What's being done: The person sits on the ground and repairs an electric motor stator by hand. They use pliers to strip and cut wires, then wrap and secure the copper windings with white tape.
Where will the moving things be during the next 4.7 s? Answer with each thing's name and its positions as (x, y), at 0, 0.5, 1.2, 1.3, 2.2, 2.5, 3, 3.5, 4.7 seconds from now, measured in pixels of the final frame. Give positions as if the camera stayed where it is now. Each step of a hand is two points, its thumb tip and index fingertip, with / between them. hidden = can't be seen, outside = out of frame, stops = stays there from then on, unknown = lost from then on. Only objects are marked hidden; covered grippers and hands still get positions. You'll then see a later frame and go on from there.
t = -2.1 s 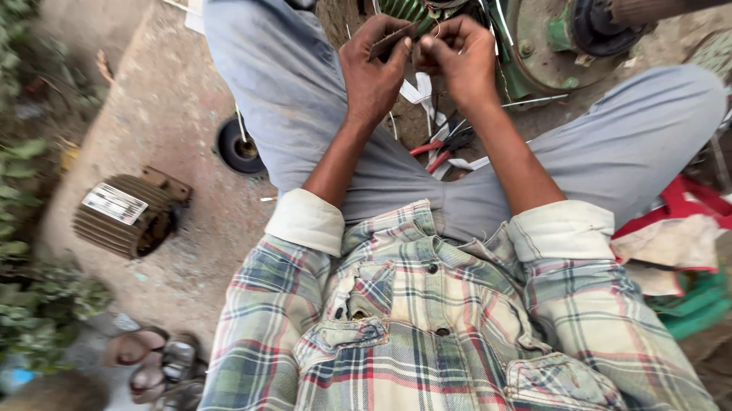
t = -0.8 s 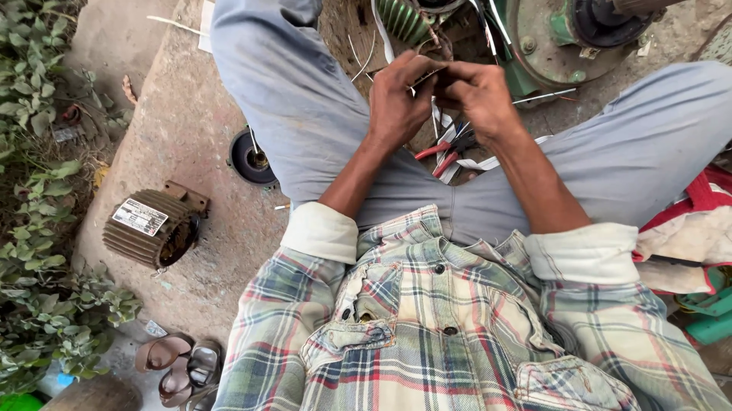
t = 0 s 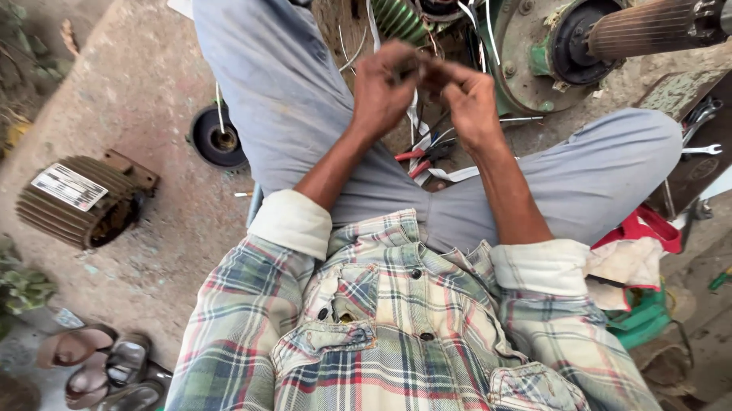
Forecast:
thin flat metal scraping blade: (406, 74) (394, 38) (393, 39) (394, 38) (417, 54) (398, 40) (411, 58) (404, 74) (403, 55)
copper winding lead wire: (433, 51) (425, 42) (432, 31) (434, 34) (431, 46) (424, 44) (427, 41) (430, 24) (432, 40)
left hand: (420, 62)/(422, 50) (404, 45)/(406, 32) (403, 42)/(406, 32) (405, 40)/(407, 33) (419, 56)/(417, 50) (409, 49)/(412, 34) (416, 63)/(419, 49) (422, 80)/(425, 70) (417, 58)/(421, 49)
right hand: (441, 86)/(423, 54) (436, 59)/(436, 45) (437, 44)/(442, 29) (453, 38)/(443, 39) (438, 66)/(440, 58) (425, 74)/(430, 46) (430, 88)/(426, 43) (446, 38)/(442, 17) (450, 75)/(436, 54)

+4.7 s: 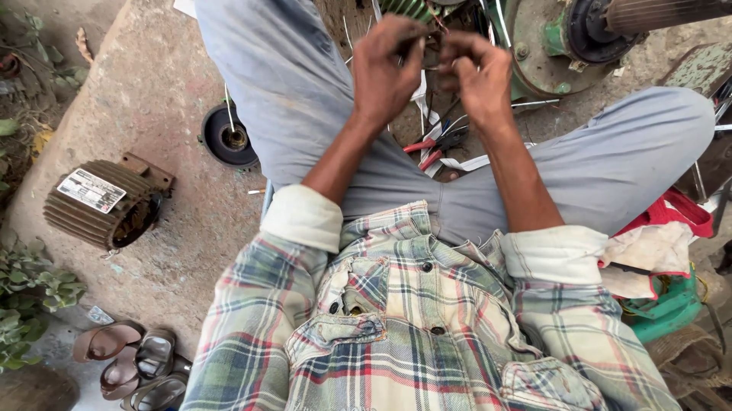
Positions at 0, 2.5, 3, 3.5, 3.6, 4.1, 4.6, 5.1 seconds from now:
thin flat metal scraping blade: (408, 41) hidden hidden (340, 5) (335, 6) (373, 21) (424, 41) (433, 50)
right hand: (459, 59)/(444, 38) (396, 20)/outside (397, 27)/(396, 4) (398, 9)/(378, 29) (398, 9)/(369, 28) (432, 24)/(400, 22) (480, 28)/(430, 30) (482, 29)/(429, 32)

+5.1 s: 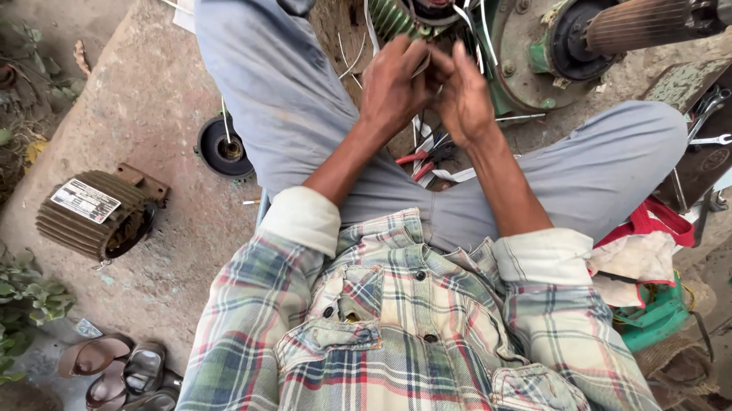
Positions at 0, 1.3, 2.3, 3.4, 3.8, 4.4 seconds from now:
thin flat metal scraping blade: (420, 66) (406, 82) (431, 82) (434, 70) (436, 66) (394, 41)
left hand: (420, 64)/(418, 57) (419, 72)/(424, 58) (431, 78)/(433, 67) (427, 63)/(427, 52) (438, 65)/(431, 56) (406, 46)/(403, 33)
right hand: (465, 47)/(416, 50) (473, 49)/(427, 62) (477, 51)/(431, 58) (475, 45)/(428, 67) (471, 44)/(424, 50) (437, 46)/(434, 46)

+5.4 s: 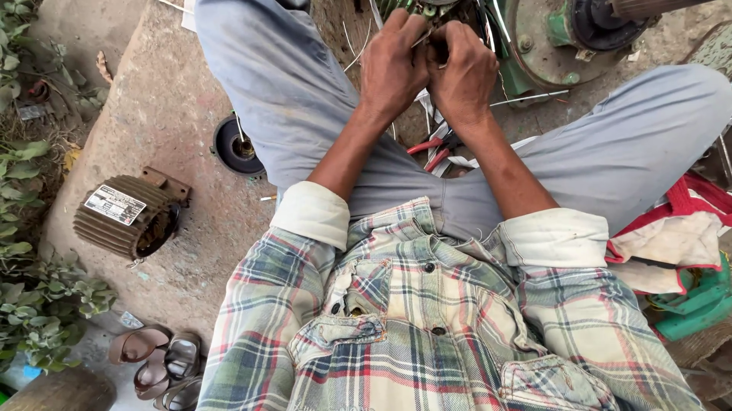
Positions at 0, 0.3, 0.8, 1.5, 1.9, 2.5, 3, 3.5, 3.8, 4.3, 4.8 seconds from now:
thin flat metal scraping blade: (420, 39) (419, 43) hidden hidden hidden hidden (421, 64) (412, 40) stops
left hand: (425, 36)/(420, 33) (424, 42)/(421, 31) (424, 45)/(419, 38) (421, 57)/(422, 45) (422, 28)/(424, 19) (427, 59)/(427, 40) (426, 63)/(426, 49) (429, 48)/(424, 28) (437, 50)/(434, 21) (431, 30)/(426, 8) (422, 39)/(421, 26)
right hand: (419, 37)/(444, 40) (426, 46)/(441, 43) (425, 47)/(436, 43) (440, 67)/(431, 56) (431, 47)/(429, 31) (442, 56)/(426, 45) (448, 72)/(426, 44) (447, 62)/(432, 36) (450, 50)/(440, 33) (446, 35)/(437, 18) (440, 64)/(421, 31)

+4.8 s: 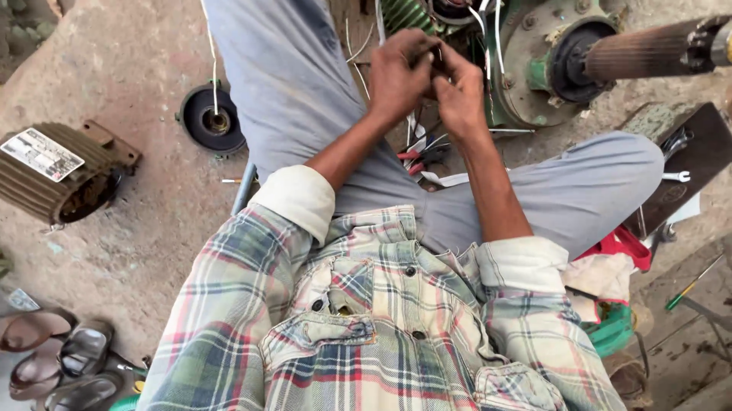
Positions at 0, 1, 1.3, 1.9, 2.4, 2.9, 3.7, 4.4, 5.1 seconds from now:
thin flat metal scraping blade: (423, 54) (397, 39) (402, 45) (426, 64) (419, 60) (423, 70) (418, 56) (414, 53) (409, 65)
left hand: (427, 56)/(429, 43) (410, 43)/(412, 34) (413, 46)/(416, 38) (428, 58)/(428, 51) (424, 58)/(425, 52) (427, 68)/(429, 61) (419, 61)/(423, 49) (424, 64)/(430, 49) (424, 66)/(430, 54)
right hand: (438, 83)/(427, 48) (442, 49)/(445, 43) (454, 47)/(430, 53) (435, 65)/(440, 64) (433, 67)/(436, 61) (430, 83)/(425, 60) (425, 91)/(419, 50) (436, 90)/(429, 49) (440, 90)/(431, 57)

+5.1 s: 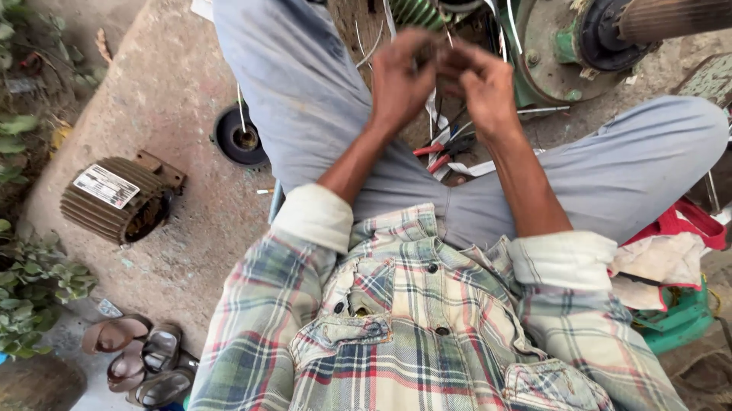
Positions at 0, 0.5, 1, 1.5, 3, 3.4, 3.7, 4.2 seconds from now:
thin flat metal scraping blade: (421, 58) (433, 54) (410, 44) (408, 45) (436, 55) (432, 57) (430, 57) (426, 58)
left hand: (437, 57)/(442, 44) (438, 55)/(441, 42) (418, 44)/(419, 35) (418, 46)/(419, 38) (444, 57)/(445, 44) (448, 71)/(453, 44) (436, 42)/(438, 29) (435, 58)/(437, 44)
right hand: (458, 78)/(445, 45) (453, 79)/(443, 41) (452, 48)/(450, 36) (455, 36)/(439, 42) (448, 79)/(436, 46) (455, 82)/(447, 70) (447, 72)/(441, 35) (446, 78)/(435, 43)

